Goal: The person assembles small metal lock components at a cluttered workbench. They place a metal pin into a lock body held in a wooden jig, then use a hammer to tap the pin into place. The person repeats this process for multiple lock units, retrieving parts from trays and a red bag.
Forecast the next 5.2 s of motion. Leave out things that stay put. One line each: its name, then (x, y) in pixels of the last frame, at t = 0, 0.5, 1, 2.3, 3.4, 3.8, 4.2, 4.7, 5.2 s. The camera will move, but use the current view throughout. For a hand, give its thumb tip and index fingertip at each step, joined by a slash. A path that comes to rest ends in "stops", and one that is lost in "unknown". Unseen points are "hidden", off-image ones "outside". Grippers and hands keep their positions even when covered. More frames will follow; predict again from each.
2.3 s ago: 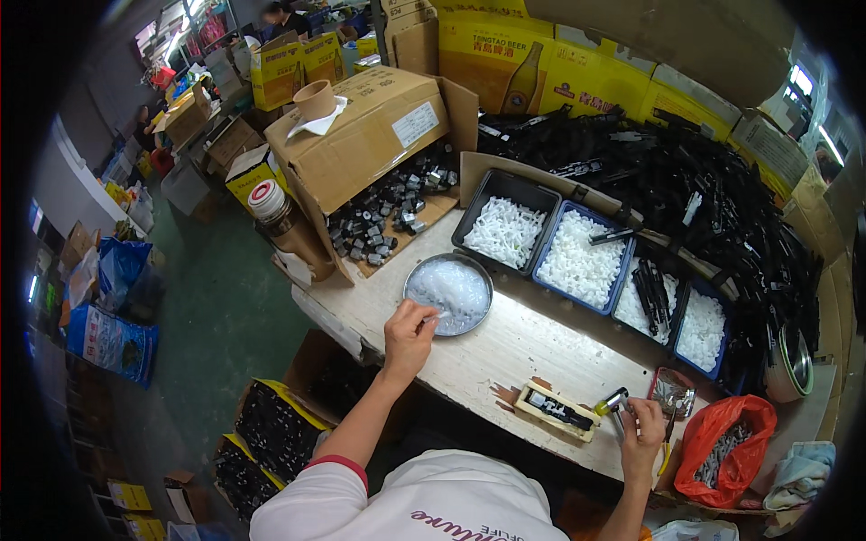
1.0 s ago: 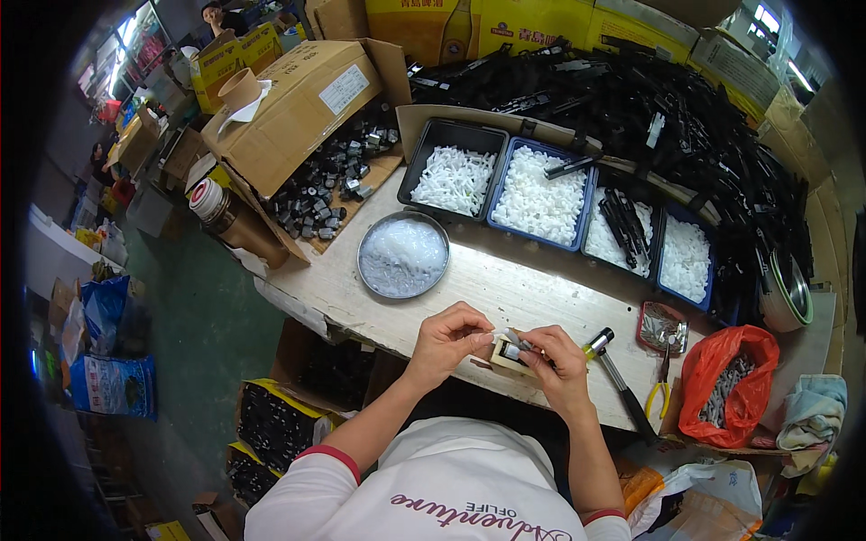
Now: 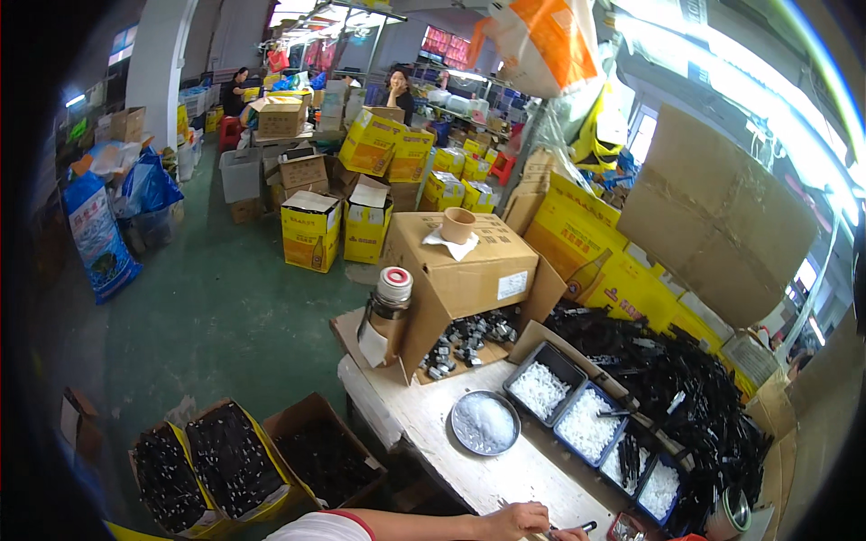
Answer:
black lock cover piece: hidden hidden hidden hidden hidden hidden (712, 439) (699, 472) (556, 522)
left hand: (535, 538)/(541, 532) outside (519, 524)/(530, 514) (528, 525)/(534, 523) (521, 522)/(527, 522) (520, 525)/(526, 524) (517, 526)/(525, 525) (520, 527)/(525, 526) (503, 517)/(519, 503)
right hand: (553, 540)/(552, 532) outside outside outside/(554, 536) (631, 472)/(629, 468) (675, 492)/(673, 490) (689, 441)/(691, 436) (703, 455)/(698, 450) (537, 533)/(549, 520)

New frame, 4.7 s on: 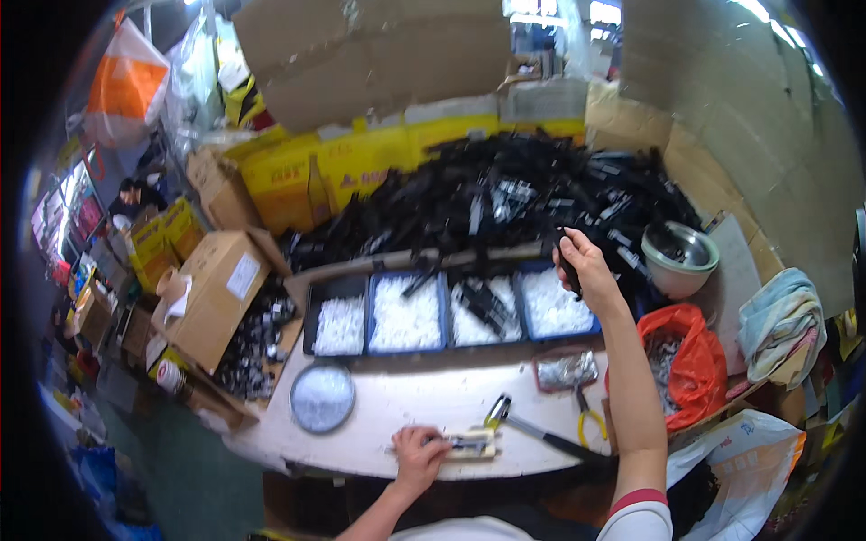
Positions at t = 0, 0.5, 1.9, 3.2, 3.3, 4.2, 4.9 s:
yellow-faced hammer with black handle: (539, 434) (539, 434) (505, 440) (462, 423) (461, 436) (546, 437) (546, 437)
wooden jig: (465, 446) (439, 442) (472, 442) (447, 443) (442, 444) (467, 437) (467, 437)
black lock body: (461, 444) (426, 440) (453, 441) (428, 444) (428, 444) (419, 434) (420, 463)
black lock cover piece: (568, 265) (441, 438) (455, 437) (429, 441) (429, 441) (421, 442) (418, 465)
yellow-handled pliers: (587, 415) (587, 415) (587, 415) (587, 415) (587, 415) (591, 405) (458, 469)
left hand: (448, 449)/(449, 445) (419, 454)/(415, 435) (432, 451)/(462, 438) (425, 449)/(401, 417) (419, 454)/(394, 420) (415, 421)/(420, 402) (436, 464)/(436, 448)
right hand: (562, 240)/(556, 237) (459, 448)/(454, 430) (509, 447)/(509, 435) (448, 425)/(455, 420) (443, 427)/(447, 421) (596, 417)/(603, 411) (465, 479)/(474, 471)

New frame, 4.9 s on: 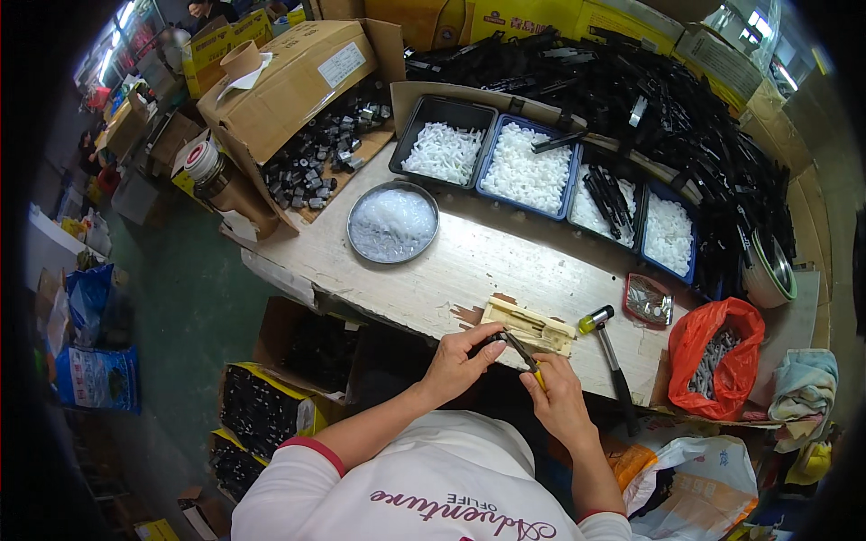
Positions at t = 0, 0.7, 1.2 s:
yellow-handled pliers: (530, 362) (522, 376) (501, 371)
left hand: (502, 348)/(504, 329) (502, 356)/(502, 345) (417, 369)/(422, 363)
right hand: (524, 376)/(534, 370) (527, 391)/(533, 384) (509, 379)/(510, 373)

